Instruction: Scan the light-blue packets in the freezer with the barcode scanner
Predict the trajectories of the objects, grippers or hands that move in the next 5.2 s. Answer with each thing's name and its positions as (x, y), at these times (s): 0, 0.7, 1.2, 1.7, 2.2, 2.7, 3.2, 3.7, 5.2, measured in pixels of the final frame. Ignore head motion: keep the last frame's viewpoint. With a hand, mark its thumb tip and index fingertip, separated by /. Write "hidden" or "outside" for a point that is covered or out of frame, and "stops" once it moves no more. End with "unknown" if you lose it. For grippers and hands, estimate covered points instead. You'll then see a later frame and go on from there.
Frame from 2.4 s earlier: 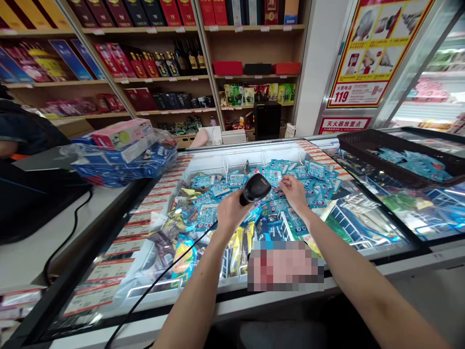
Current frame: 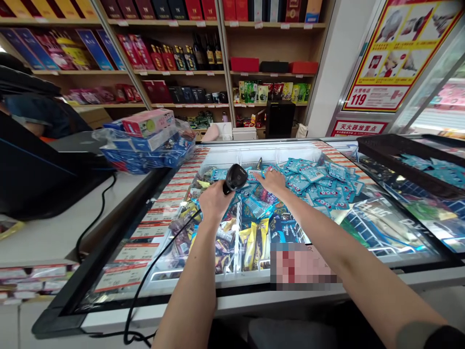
black barcode scanner: (235, 179) (236, 180) (251, 182) (258, 184) (260, 184) (263, 186) (251, 181) (232, 177) (242, 181)
light-blue packet: (254, 176) (276, 171) (293, 167) (294, 170) (293, 170) (293, 171) (314, 167) (320, 169) hidden
light-blue packet: (264, 203) (264, 203) (264, 203) (264, 203) (264, 203) (264, 203) (264, 203) (264, 203) (287, 182)
left hand: (233, 190)/(227, 186) (234, 191)/(228, 187) (249, 193)/(243, 189) (254, 197)/(249, 192) (256, 197)/(250, 192) (258, 198)/(254, 191) (249, 193)/(242, 188) (234, 188)/(225, 186) (242, 192)/(234, 189)

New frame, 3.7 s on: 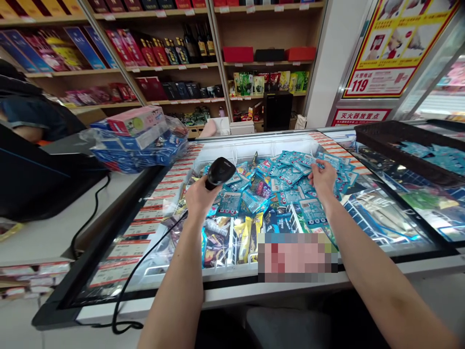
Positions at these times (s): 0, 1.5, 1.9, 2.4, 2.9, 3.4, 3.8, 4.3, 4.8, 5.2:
black barcode scanner: (219, 174) (230, 177) (237, 178) (249, 180) (255, 181) (257, 182) (246, 179) (238, 175) (224, 171) (215, 173)
light-blue packet: (229, 204) (268, 175) (277, 173) (275, 173) (278, 171) (279, 170) (299, 165) (311, 159) (307, 162) hidden
left hand: (221, 184)/(213, 183) (229, 188)/(222, 185) (236, 189)/(230, 186) (246, 193)/(241, 186) (252, 194)/(248, 190) (253, 194)/(248, 188) (244, 190)/(237, 184) (237, 187)/(229, 183) (225, 184)/(217, 183) (217, 185)/(209, 184)
right hand: (314, 162)/(315, 160) (278, 176)/(283, 172) (286, 176)/(289, 172) (286, 176)/(289, 174) (286, 175)/(291, 174) (288, 173)/(292, 173) (308, 164)/(313, 163) (324, 159)/(328, 160) (322, 160)/(321, 159) (269, 180)/(264, 178)

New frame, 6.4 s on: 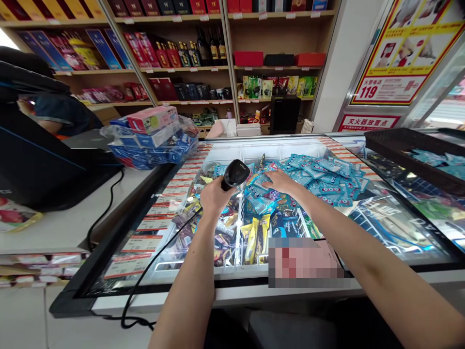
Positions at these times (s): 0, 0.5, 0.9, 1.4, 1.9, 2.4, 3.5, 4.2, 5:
black barcode scanner: (235, 175) (244, 176) (259, 183) (262, 185) (259, 183) (254, 182) (236, 175) (241, 177) (256, 179)
light-blue packet: (261, 180) (279, 175) (288, 175) (289, 173) (305, 168) (314, 168) hidden hidden hidden
light-blue packet: hidden hidden hidden hidden hidden hidden (257, 190) (270, 177) (295, 171)
left hand: (235, 187)/(228, 183) (242, 188)/(236, 184) (255, 194)/(251, 186) (257, 197)/(253, 190) (255, 195)/(251, 186) (251, 192)/(246, 183) (237, 185)/(229, 184) (240, 188)/(233, 182) (255, 191)/(248, 184)
right hand: (262, 184)/(263, 172) (284, 171)/(290, 172) (295, 174)/(300, 175) (297, 173)/(300, 174) (314, 167)/(314, 165) (314, 172)/(324, 166) (268, 186)/(266, 177) (274, 183)/(276, 172) (300, 177)/(302, 168)

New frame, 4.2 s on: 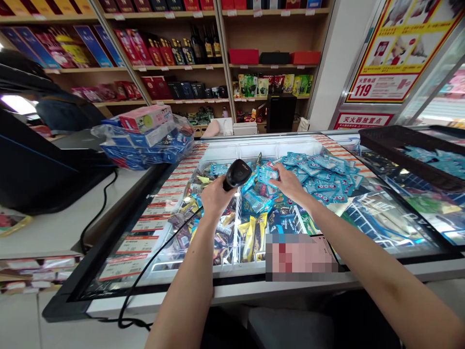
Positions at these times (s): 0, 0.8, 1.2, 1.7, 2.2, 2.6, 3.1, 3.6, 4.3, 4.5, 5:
black barcode scanner: (237, 175) (252, 178) (257, 179) (259, 181) (247, 178) (235, 174) (225, 172) (217, 176) (214, 176) (217, 176) (236, 182)
light-blue packet: (267, 175) (291, 169) (289, 170) (289, 170) (303, 169) (313, 173) hidden hidden hidden hidden hidden
light-blue packet: hidden hidden hidden hidden hidden hidden hidden hidden (235, 184) (249, 177) (260, 175)
left hand: (236, 186)/(230, 181) (251, 189)/(245, 183) (255, 191)/(250, 185) (255, 193)/(251, 190) (245, 189)/(240, 183) (235, 185)/(228, 184) (225, 184)/(217, 182) (217, 188)/(210, 185) (214, 187)/(206, 184) (216, 188)/(209, 185) (234, 193)/(228, 186)
right hand: (271, 181)/(272, 170) (296, 175)/(298, 166) (295, 175)/(296, 167) (296, 174)/(297, 167) (308, 170)/(309, 161) (308, 172)/(315, 168) (295, 177)/(292, 174) (251, 187)/(251, 185) (234, 194)/(240, 179) (252, 184)/(253, 170) (264, 181)/(264, 172)

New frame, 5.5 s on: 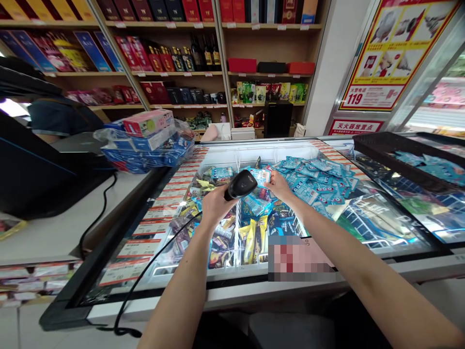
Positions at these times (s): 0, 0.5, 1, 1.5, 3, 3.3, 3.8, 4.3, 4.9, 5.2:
black barcode scanner: (240, 185) (229, 181) (209, 178) (193, 177) (248, 178) (278, 173) (286, 172) (289, 175) stops
light-blue packet: (261, 178) (264, 173) (291, 172) hidden hidden hidden hidden hidden hidden hidden
light-blue packet: (222, 174) (222, 174) (222, 174) (222, 174) (281, 169) (293, 169) (297, 169) stops
left hand: (238, 198)/(232, 192) (228, 193)/(222, 186) (211, 188)/(203, 188) (197, 188)/(189, 187) (245, 191)/(241, 184) (273, 186)/(268, 181) (282, 185)/(276, 180) stops
right hand: (265, 184)/(267, 179) (272, 177)/(276, 164) (299, 173)/(300, 171) (248, 180)/(245, 173) (289, 175)/(289, 165) (298, 174)/(299, 165) (301, 174)/(302, 164) stops

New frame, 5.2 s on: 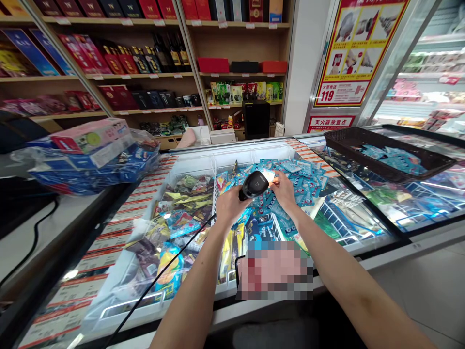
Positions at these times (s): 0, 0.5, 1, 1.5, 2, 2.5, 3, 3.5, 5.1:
black barcode scanner: (254, 185) (251, 185) (250, 188) (251, 192) (255, 204) (254, 242) stops
left hand: (249, 198)/(245, 191) (249, 198)/(243, 189) (246, 199)/(242, 193) (245, 204)/(242, 196) (246, 215)/(248, 203) (243, 232)/(251, 200) (246, 204)/(256, 214) unknown
right hand: (271, 183)/(272, 172) (269, 182)/(272, 171) (271, 180)/(277, 169) (272, 181)/(274, 179) (282, 225)/(278, 199) (286, 214)/(288, 186) (295, 199)/(281, 210) (284, 191)/(288, 200) unknown

